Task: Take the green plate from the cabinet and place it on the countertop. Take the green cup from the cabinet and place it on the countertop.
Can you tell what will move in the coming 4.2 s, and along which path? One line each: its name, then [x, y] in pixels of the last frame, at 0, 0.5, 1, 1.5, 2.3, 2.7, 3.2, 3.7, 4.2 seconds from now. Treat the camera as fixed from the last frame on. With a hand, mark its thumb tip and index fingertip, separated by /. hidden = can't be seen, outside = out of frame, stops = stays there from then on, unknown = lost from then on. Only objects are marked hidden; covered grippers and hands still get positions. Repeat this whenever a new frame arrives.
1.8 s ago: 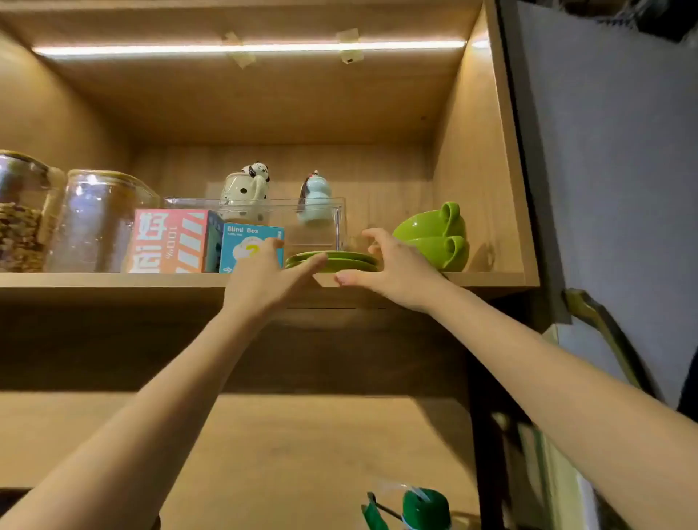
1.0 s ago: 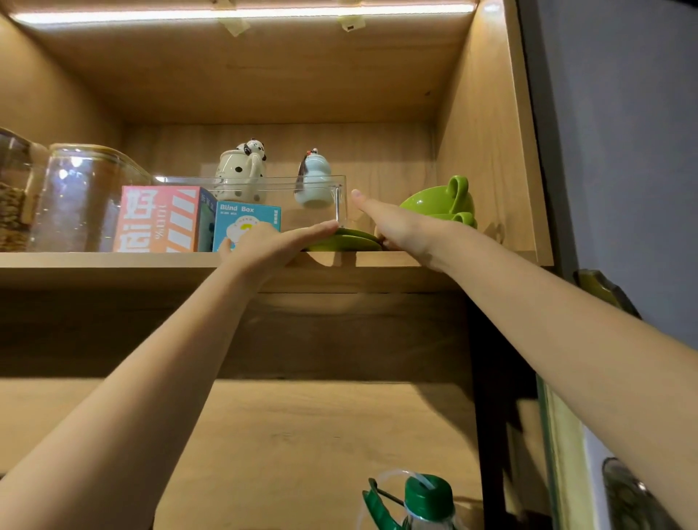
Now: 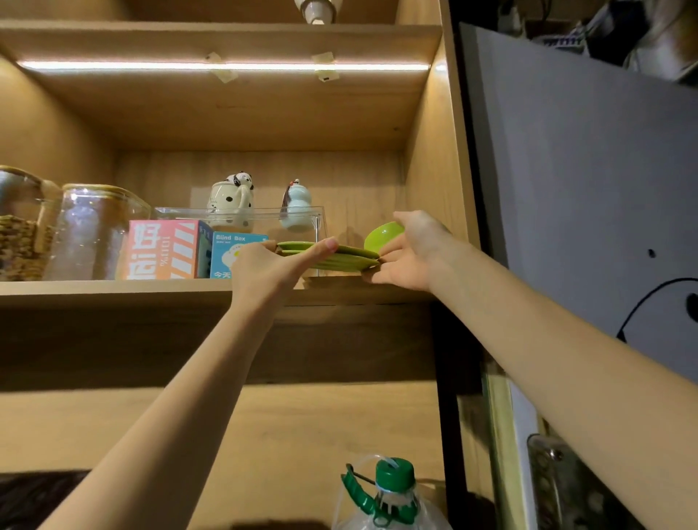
green saucer: [333, 250] [316, 427] outside hidden hidden hidden hidden hidden hidden
green saucer: [333, 262] [318, 450] outside hidden hidden hidden hidden hidden hidden
left hand: [339, 235]/[309, 263] [330, 465]/[297, 420] outside unknown
right hand: [387, 221]/[382, 249] [383, 419]/[377, 411] outside outside outside outside outside outside [463, 472]/[450, 410]

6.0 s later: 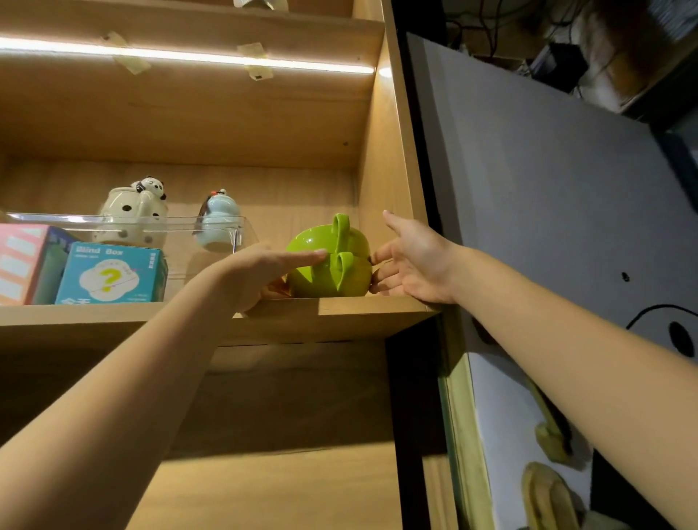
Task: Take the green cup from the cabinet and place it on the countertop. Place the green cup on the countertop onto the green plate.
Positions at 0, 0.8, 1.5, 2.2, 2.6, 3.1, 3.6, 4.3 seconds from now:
green cup: [328, 240] [334, 184] outside hidden hidden hidden hidden hidden
green cup: [329, 275] [340, 247] hidden hidden hidden hidden hidden hidden
left hand: [329, 255]/[302, 274] [332, 191]/[303, 236] unknown
right hand: [376, 217]/[373, 264] [425, 160]/[399, 215] outside unknown

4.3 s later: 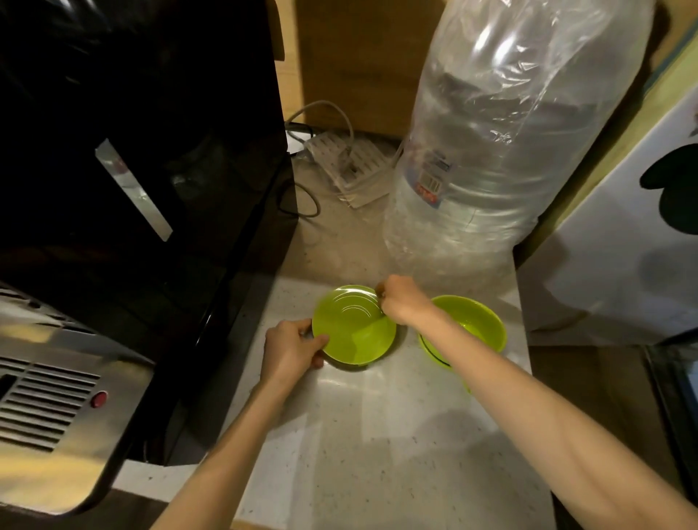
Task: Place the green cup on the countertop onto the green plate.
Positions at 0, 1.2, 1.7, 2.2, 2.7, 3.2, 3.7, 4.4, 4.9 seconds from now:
green saucer: [354, 323] [331, 427] [338, 417] [336, 424] stops
green cup: [469, 325] [469, 325] [469, 325] [469, 325] [461, 331] [459, 325] [367, 303] [354, 314] [355, 314]
left hand: [327, 336]/[320, 319] [291, 418]/[294, 406] [303, 397]/[302, 392] [380, 351]/[383, 331] [440, 330]/[441, 319] [432, 328]/[433, 310] [342, 318]/[329, 288] [330, 328]/[315, 300] [384, 323]/[381, 322]
right hand: [389, 301]/[378, 299] [381, 414]/[371, 401] [382, 404]/[374, 395] [410, 359]/[405, 343] [489, 342]/[490, 349] [482, 346]/[486, 362] [389, 324]/[397, 321] [377, 331]/[384, 331] [432, 318]/[425, 328]

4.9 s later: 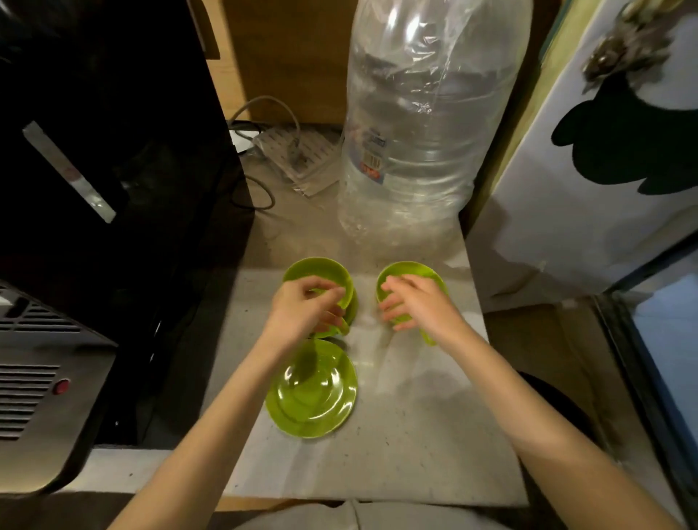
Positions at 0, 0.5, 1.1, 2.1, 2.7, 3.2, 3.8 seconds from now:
green saucer: [312, 388] [312, 388] [312, 388] [312, 388] [312, 388] [313, 419] [319, 420]
green cup: [411, 283] [421, 292] [418, 288] [307, 390] [307, 380] [310, 376] [320, 373]
left hand: [340, 289]/[339, 290] [399, 307]/[400, 307] [397, 304]/[398, 296] [296, 418]/[292, 393] [278, 406]/[276, 389] [273, 412]/[277, 408] [281, 413]/[282, 405]
right hand: [385, 279]/[380, 290] [435, 305]/[433, 307] [431, 305]/[429, 306] [337, 396]/[335, 403] [348, 370]/[348, 375] [353, 379]/[350, 376] [365, 392]/[364, 379]

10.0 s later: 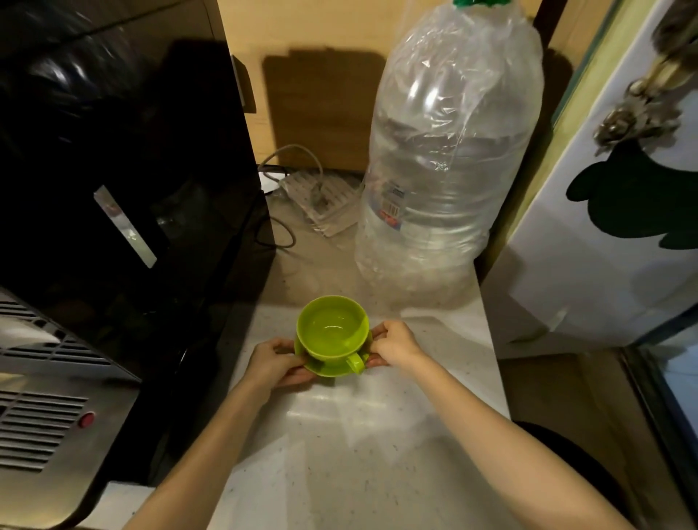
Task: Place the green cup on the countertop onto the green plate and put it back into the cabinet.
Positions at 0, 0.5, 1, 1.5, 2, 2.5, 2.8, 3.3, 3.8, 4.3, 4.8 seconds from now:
green saucer: [330, 364] [354, 260] outside hidden hidden hidden hidden hidden hidden hidden hidden
green cup: [333, 327] [357, 214] outside hidden hidden hidden hidden hidden hidden hidden hidden
left hand: [306, 361]/[303, 351] [322, 250]/[323, 241] outside unknown
right hand: [373, 352]/[369, 340] [400, 241]/[405, 237] outside unknown

